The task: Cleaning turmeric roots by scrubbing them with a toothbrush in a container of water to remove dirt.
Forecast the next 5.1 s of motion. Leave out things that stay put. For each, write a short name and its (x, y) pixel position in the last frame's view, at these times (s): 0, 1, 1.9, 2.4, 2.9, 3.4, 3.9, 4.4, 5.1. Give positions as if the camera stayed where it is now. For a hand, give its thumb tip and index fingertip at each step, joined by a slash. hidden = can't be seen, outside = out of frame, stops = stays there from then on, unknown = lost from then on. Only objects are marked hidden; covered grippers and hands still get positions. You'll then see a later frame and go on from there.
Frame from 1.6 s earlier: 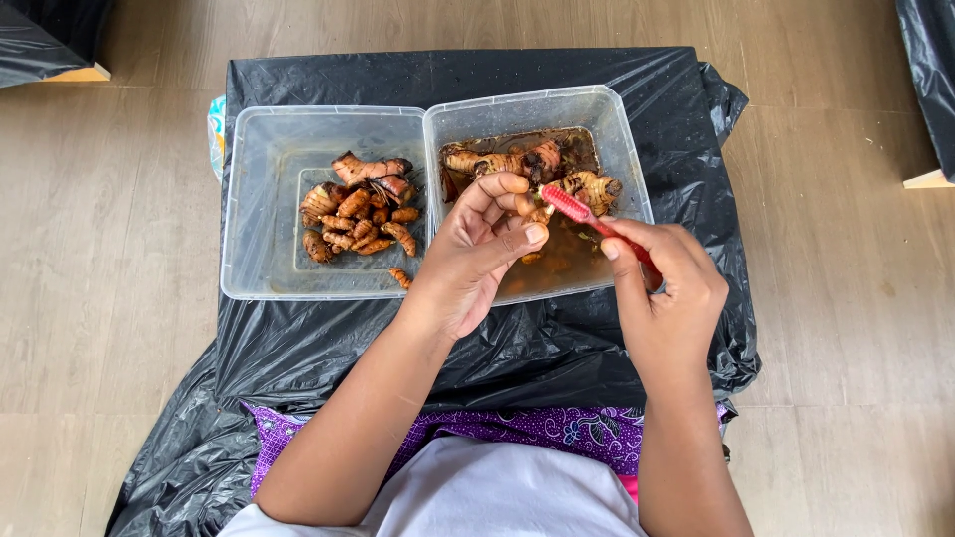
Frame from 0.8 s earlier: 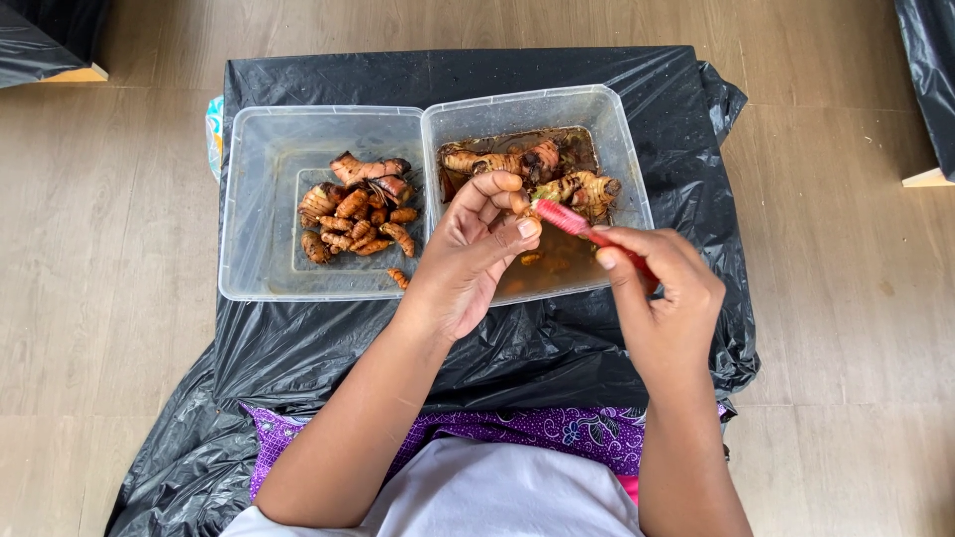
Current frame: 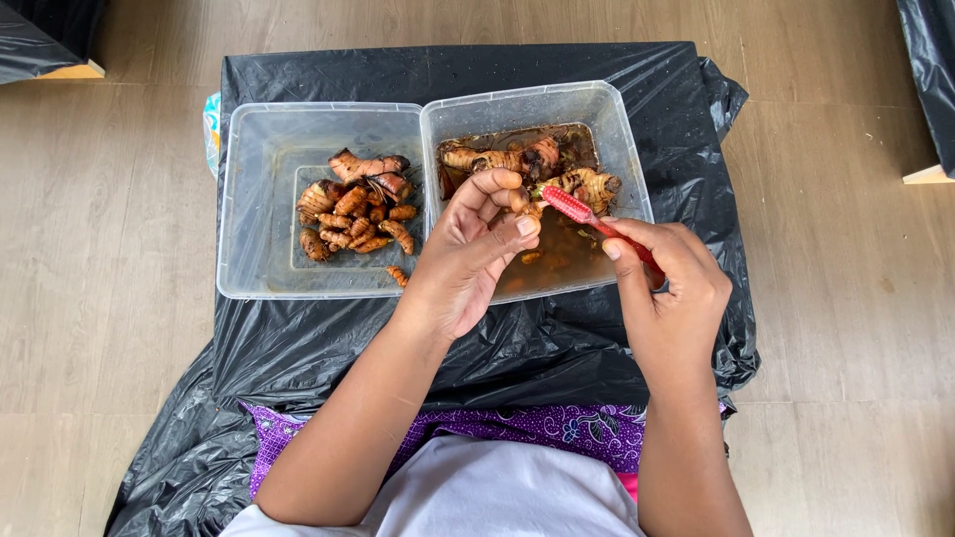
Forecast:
left hand: (531, 226)/(518, 181) (527, 221)/(518, 180) (529, 223)/(518, 179) (519, 211)/(521, 178) (521, 214)/(526, 188) (517, 209)/(526, 187) (516, 199)/(539, 190) (529, 210)/(549, 197) (515, 201)/(549, 204)
right hand: (614, 239)/(609, 227) (606, 246)/(598, 233) (617, 235)/(612, 221) (609, 246)/(600, 232) (617, 238)/(613, 223) (622, 236)/(618, 221) (613, 237)/(607, 223) (612, 231)/(611, 214) (588, 241)/(590, 226)

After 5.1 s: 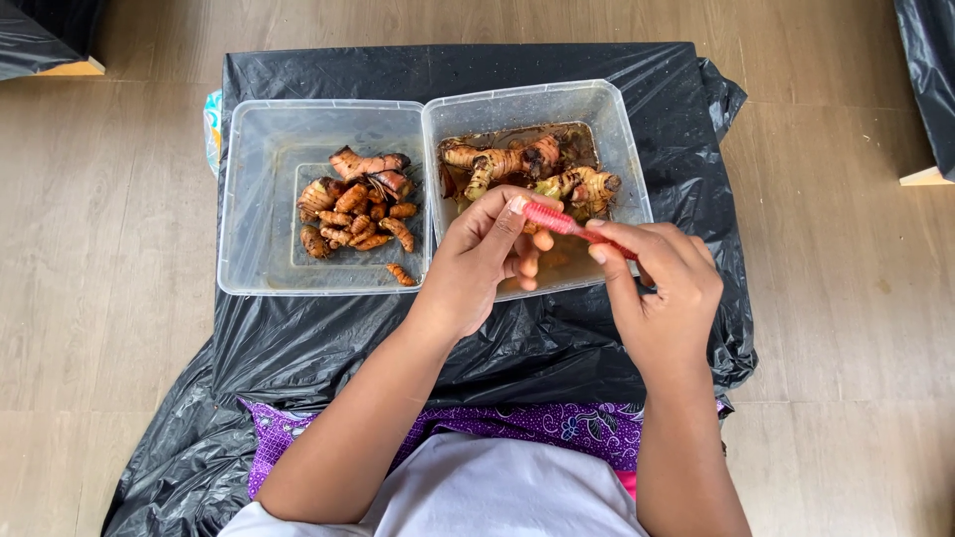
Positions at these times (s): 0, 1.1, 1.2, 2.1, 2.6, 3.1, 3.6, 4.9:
red toothbrush: (583, 233) (584, 229) (589, 227) (577, 253) (583, 237) (623, 203) (591, 212) (585, 225)
small turmeric root: (530, 224) (524, 221) (524, 220) hidden hidden (542, 171) (544, 196) (548, 184)
left hand: (517, 200)/(551, 204) (507, 192)/(549, 195) (508, 194)/(552, 191) (496, 250)/(509, 256) (514, 234)/(531, 224) (524, 173)/(542, 148) (526, 196)/(540, 173) (524, 193)/(538, 164)
right hand: (589, 240)/(592, 226) (592, 238)/(595, 223) (597, 237)/(597, 222) (599, 254)/(596, 259) (604, 242)/(602, 239) (645, 232)/(640, 207) (613, 233)/(610, 216) (601, 242)/(598, 223)

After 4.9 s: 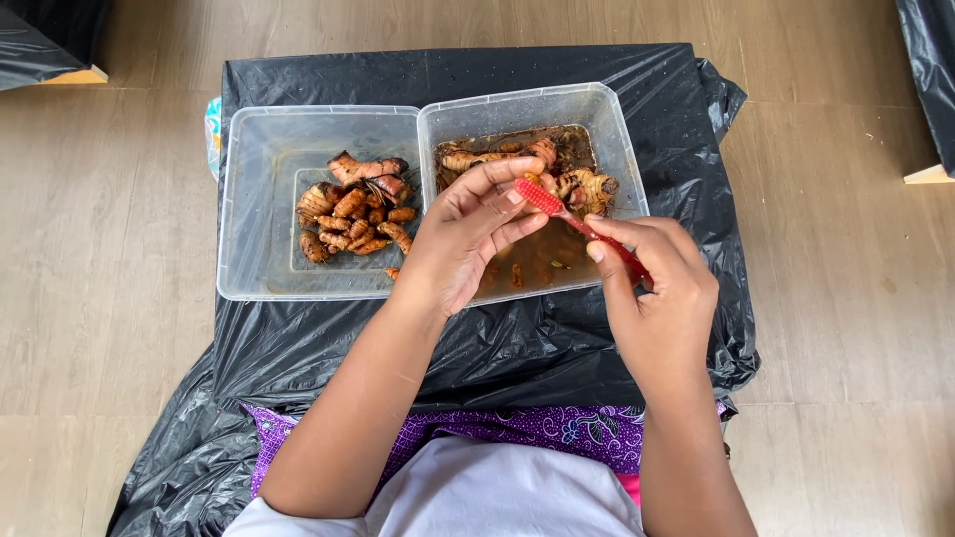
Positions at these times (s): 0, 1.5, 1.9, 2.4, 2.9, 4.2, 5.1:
red toothbrush: (577, 224) (590, 199) (601, 195) (582, 215) (597, 202) (579, 221) (592, 204)
small turmeric root: (540, 183) (544, 187) (543, 181) (540, 198) (543, 194) (540, 207) (539, 198)
left hand: (517, 193)/(530, 164) (534, 202)/(540, 170) (528, 193)/(545, 166) (520, 186)/(540, 178) (521, 187)/(544, 173) (537, 209)/(534, 177) (529, 199)/(534, 146)
right hand: (594, 240)/(590, 222) (606, 219)/(605, 203) (616, 217)/(618, 198) (597, 233)/(598, 214) (612, 223)/(613, 204) (594, 240)/(592, 218) (609, 226)/(606, 207)

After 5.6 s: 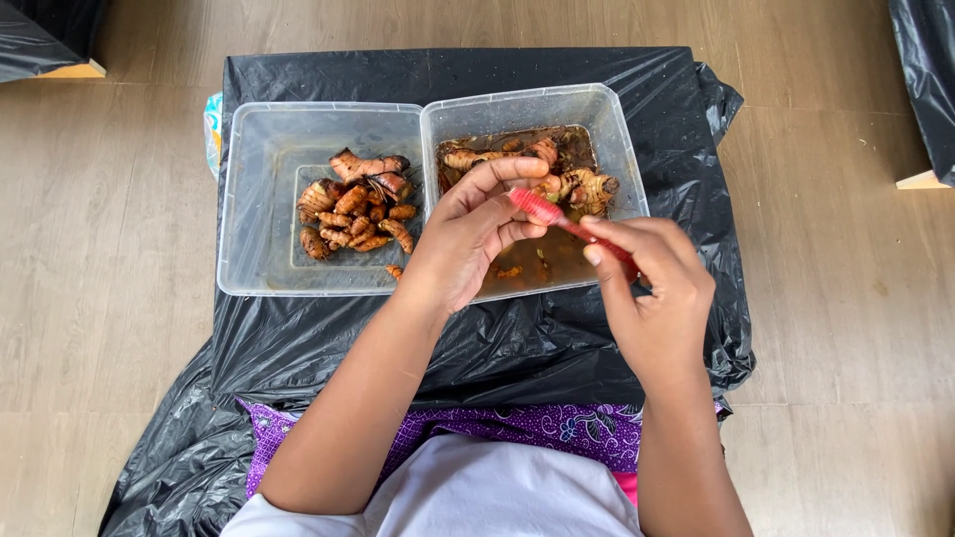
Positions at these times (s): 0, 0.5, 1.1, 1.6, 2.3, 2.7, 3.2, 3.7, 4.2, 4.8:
red toothbrush: (573, 228) (576, 221) (600, 206) (592, 214) (594, 210) (602, 215) (590, 219) (586, 227) (606, 213) (596, 256)
small turmeric root: (537, 213) (533, 202) (538, 194) (540, 195) (541, 199) (539, 194) (534, 202) (525, 200) (519, 208) (512, 218)
left hand: (515, 195)/(537, 166) (515, 191)/(537, 163) (520, 188)/(541, 171) (538, 209)/(528, 153) (550, 217)/(508, 119) (532, 212)/(468, 104) (527, 217)/(498, 120) (520, 224)/(477, 106) (529, 255)/(552, 247) (508, 222)/(534, 204)
right hand: (589, 244)/(584, 225) (596, 238)/(591, 218) (618, 225)/(618, 204) (606, 232)/(603, 213) (612, 230)/(609, 211) (612, 239)/(618, 214) (606, 240)/(612, 213) (601, 248)/(606, 221) (627, 236)/(621, 212) (624, 251)/(617, 257)

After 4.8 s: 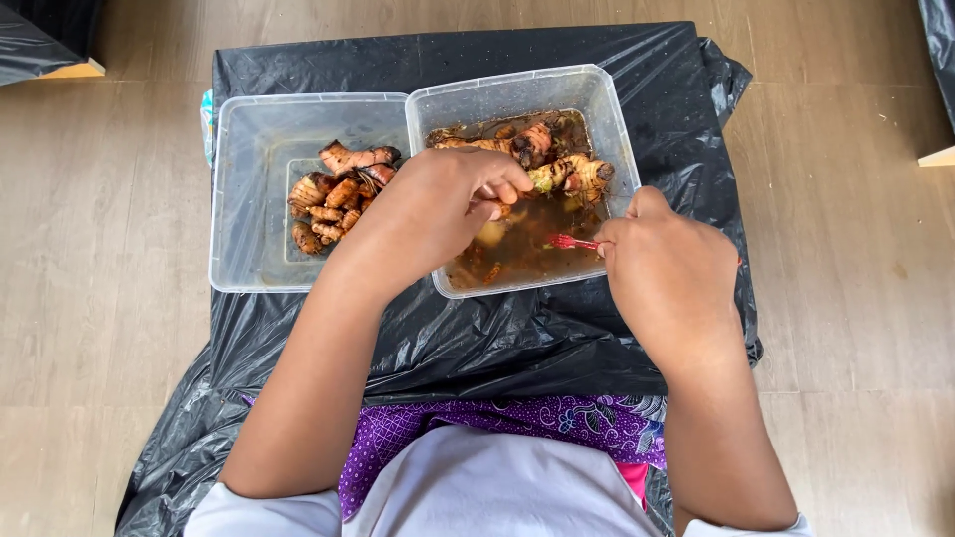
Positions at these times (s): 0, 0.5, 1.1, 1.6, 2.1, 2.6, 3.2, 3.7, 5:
red toothbrush: (589, 245) (595, 227) (553, 190) (552, 182) (553, 180) (556, 171) (551, 204) (564, 195) (571, 197)
small turmeric root: hidden hidden hidden hidden (509, 261) (519, 234) (534, 223) (535, 209) (516, 193)
left hand: (494, 212)/(520, 193) (473, 204)/(500, 171) (486, 246)/(500, 238) (474, 276)/(482, 258) (498, 248)/(516, 250) (507, 243)/(528, 218) (524, 227)/(538, 176) (524, 218)/(538, 197) (497, 193)/(512, 165)
right hand: (618, 239)/(612, 245) (623, 234)/(613, 217) (586, 214)/(574, 187) (582, 208)/(570, 177) (585, 211)/(573, 179) (583, 197)/(565, 176) (544, 221)/(550, 220) (551, 208)/(558, 213) (598, 221)/(589, 201)

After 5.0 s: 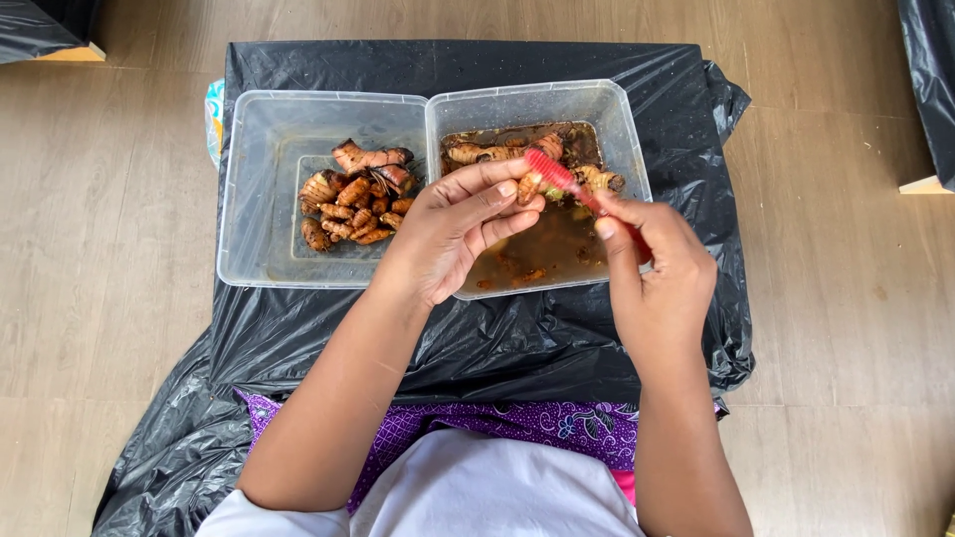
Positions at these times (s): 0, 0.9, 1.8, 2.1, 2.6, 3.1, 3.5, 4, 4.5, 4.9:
red toothbrush: (582, 194) (578, 216) (597, 199) (593, 203) (587, 206) (588, 216) (600, 209) (576, 226) (580, 217) (597, 204)
right hand: (607, 218)/(600, 198) (597, 230)/(592, 216) (623, 223)/(618, 207) (619, 228)/(611, 211) (613, 227)/(608, 210) (609, 234)/(604, 218) (618, 229)/(616, 214) (597, 240)/(592, 226) (601, 232)/(597, 217) (616, 226)/(611, 210)

